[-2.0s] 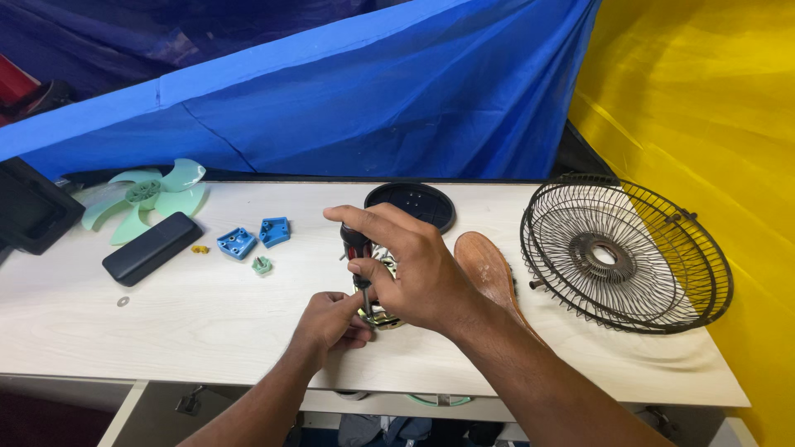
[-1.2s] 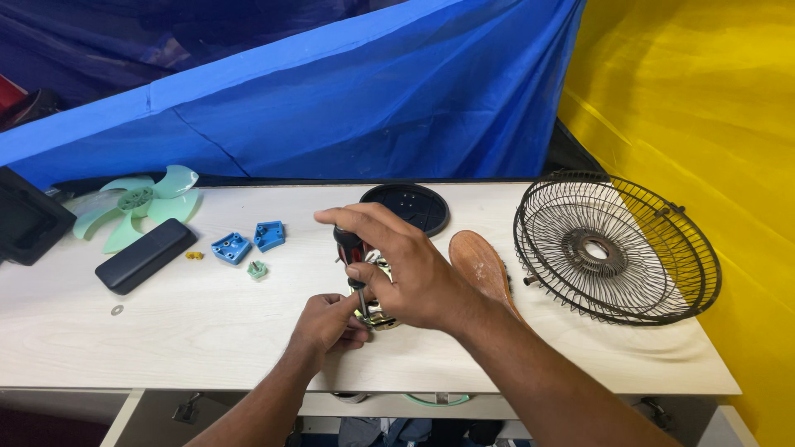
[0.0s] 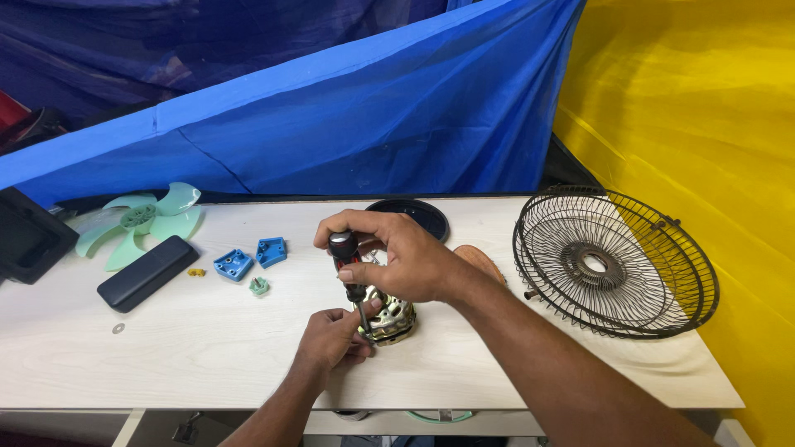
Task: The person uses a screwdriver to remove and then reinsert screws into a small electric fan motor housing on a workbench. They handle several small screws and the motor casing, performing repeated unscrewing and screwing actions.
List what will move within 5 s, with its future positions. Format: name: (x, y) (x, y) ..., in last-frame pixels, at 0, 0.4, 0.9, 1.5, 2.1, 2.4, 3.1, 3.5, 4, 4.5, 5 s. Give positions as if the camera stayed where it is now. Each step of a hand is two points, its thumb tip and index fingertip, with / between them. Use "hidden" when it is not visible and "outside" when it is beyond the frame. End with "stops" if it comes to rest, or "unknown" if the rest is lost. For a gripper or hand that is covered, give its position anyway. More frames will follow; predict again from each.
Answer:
left hand: (374, 305)/(361, 333) (376, 305)/(362, 337) (369, 309)/(365, 335) (369, 302)/(366, 333) (368, 304)/(365, 333) (368, 303)/(364, 334) (364, 313)/(365, 333) (367, 304)/(364, 336) (364, 315)/(366, 335) (364, 327)/(365, 335) (365, 302)/(363, 335)
right hand: (337, 279)/(314, 241) (342, 280)/(320, 240) (331, 277)/(331, 230) (349, 279)/(328, 228) (336, 282)/(324, 230) (348, 278)/(318, 227) (327, 271)/(327, 230) (347, 277)/(312, 224) (346, 279)/(321, 232) (338, 276)/(331, 228) (344, 280)/(315, 227)

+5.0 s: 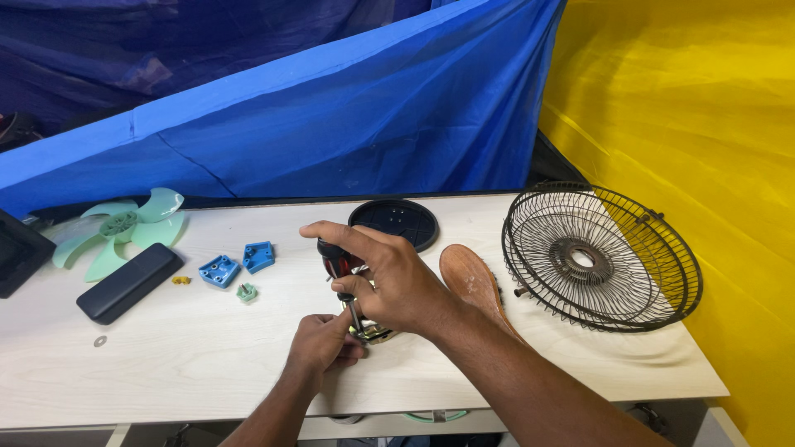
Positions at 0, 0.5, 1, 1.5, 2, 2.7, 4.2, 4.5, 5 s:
left hand: (356, 302)/(354, 336) (353, 309)/(354, 336) (358, 304)/(354, 338) (350, 305)/(354, 332) (351, 301)/(353, 332) (354, 308)/(369, 332) (360, 305)/(366, 322) (358, 304)/(372, 325) (356, 304)/(361, 318)
right hand: (333, 282)/(301, 229) (329, 282)/(322, 231) (347, 280)/(314, 221) (349, 281)/(320, 234) (331, 281)/(336, 227) (323, 283)/(328, 245) (337, 281)/(326, 234) (322, 290)/(322, 247) (333, 283)/(318, 236)

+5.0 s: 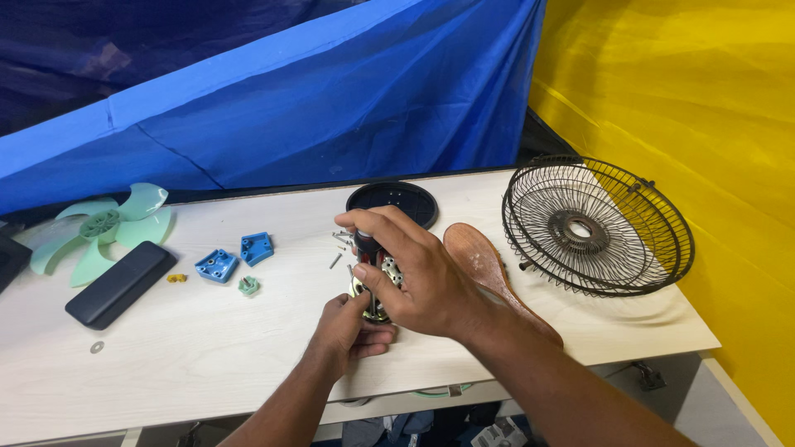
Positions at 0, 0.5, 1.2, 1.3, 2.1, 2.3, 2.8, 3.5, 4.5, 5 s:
right hand: (359, 268)/(343, 221) (343, 268)/(351, 213) (342, 262)/(351, 220) (343, 262)/(349, 214) (344, 261)/(351, 225) (347, 255)/(341, 215) (354, 263)/(349, 230) (356, 264)/(340, 222) (366, 269)/(341, 212) (342, 265)/(351, 212)

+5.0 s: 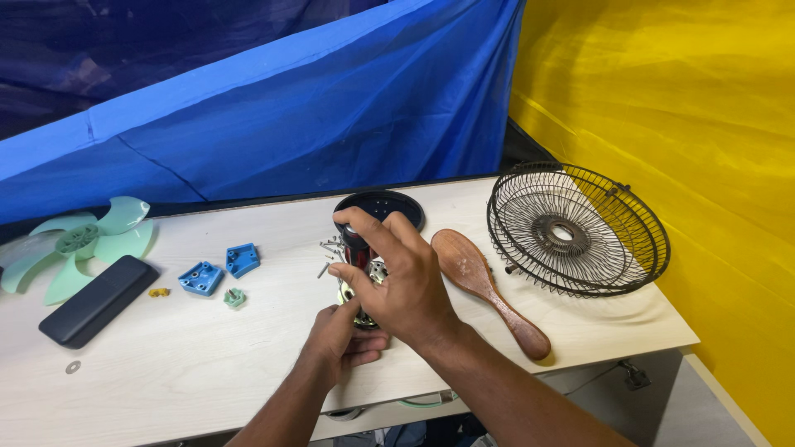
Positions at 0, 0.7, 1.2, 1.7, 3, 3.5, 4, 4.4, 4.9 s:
right hand: (332, 270)/(340, 216) (341, 270)/(329, 222) (337, 267)/(326, 222) (333, 271)/(331, 233) (338, 268)/(343, 228) (346, 272)/(328, 224) (336, 259)/(342, 221) (337, 264)/(322, 232) (329, 256)/(344, 225)

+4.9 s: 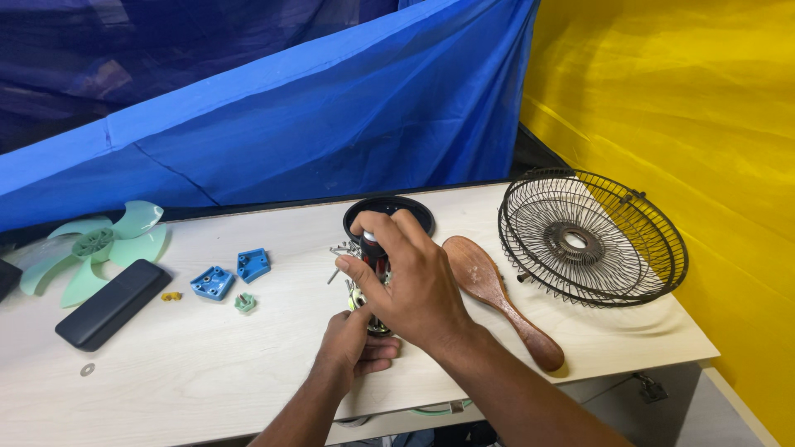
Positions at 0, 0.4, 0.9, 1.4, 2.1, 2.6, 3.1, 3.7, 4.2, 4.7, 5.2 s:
right hand: (342, 261)/(357, 230) (357, 271)/(338, 236) (348, 257)/(361, 235) (352, 268)/(344, 240) (352, 268)/(335, 233) (350, 269)/(349, 239) (363, 272)/(345, 220) (353, 263)/(360, 237) (357, 274)/(337, 232) (354, 263)/(360, 237) (359, 271)/(350, 238)

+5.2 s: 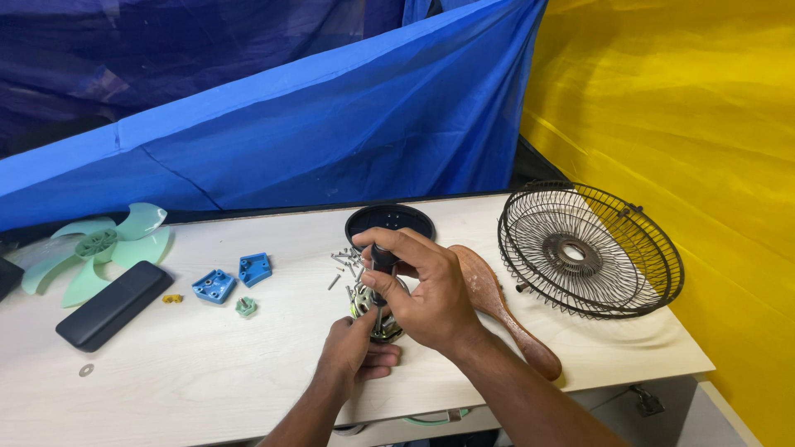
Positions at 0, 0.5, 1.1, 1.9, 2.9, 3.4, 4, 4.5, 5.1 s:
black and red screwdriver: (383, 273) (384, 273) (380, 275) (378, 274) (381, 273) (379, 269) (387, 276) (402, 288) (387, 269)
right hand: (363, 277)/(356, 244) (358, 264)/(364, 246) (362, 284)/(354, 242) (371, 280)/(346, 239) (370, 281)/(353, 237) (372, 279)/(356, 230) (379, 285)/(367, 246) (384, 292)/(394, 250) (384, 277)/(379, 226)

